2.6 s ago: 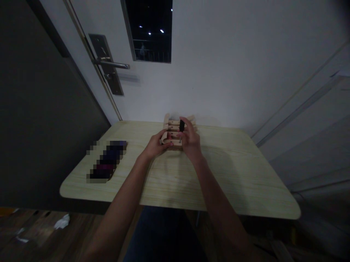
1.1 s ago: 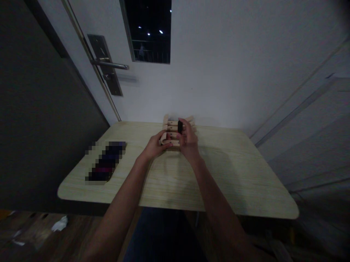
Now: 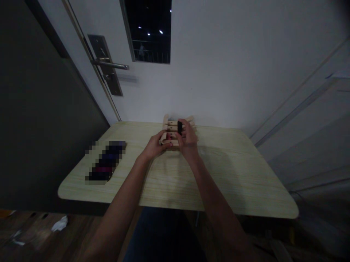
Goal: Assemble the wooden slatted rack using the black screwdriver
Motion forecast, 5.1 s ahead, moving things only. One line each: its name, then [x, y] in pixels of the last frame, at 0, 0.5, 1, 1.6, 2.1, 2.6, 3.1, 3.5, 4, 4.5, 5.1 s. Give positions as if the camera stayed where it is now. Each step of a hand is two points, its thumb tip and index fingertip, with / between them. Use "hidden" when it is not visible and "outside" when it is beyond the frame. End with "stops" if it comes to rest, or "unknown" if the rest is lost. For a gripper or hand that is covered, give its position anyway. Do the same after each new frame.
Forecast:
right hand: [175, 133]/[178, 121] [176, 133]/[177, 119] [179, 132]/[177, 120] [182, 132]/[180, 119] [179, 133]/[179, 120] [181, 133]/[181, 120] [181, 133]/[181, 120] [183, 133]/[181, 120] [181, 134]/[182, 120] [179, 133]/[182, 120] [183, 133]/[183, 119]

